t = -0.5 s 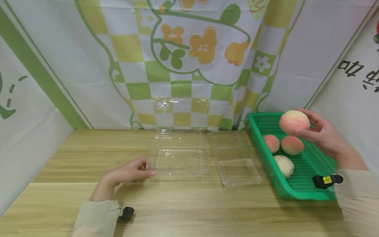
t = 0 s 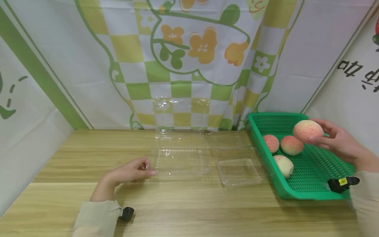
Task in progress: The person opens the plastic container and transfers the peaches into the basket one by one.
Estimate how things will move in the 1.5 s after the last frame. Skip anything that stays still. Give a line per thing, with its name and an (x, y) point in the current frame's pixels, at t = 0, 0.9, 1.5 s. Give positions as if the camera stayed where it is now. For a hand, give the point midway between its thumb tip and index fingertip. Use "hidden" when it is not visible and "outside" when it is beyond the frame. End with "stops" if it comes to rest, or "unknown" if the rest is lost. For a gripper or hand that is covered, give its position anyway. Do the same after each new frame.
pink and cream peach: (308, 132) (304, 151) (298, 157)
right hand: (301, 130) (296, 147) (292, 153)

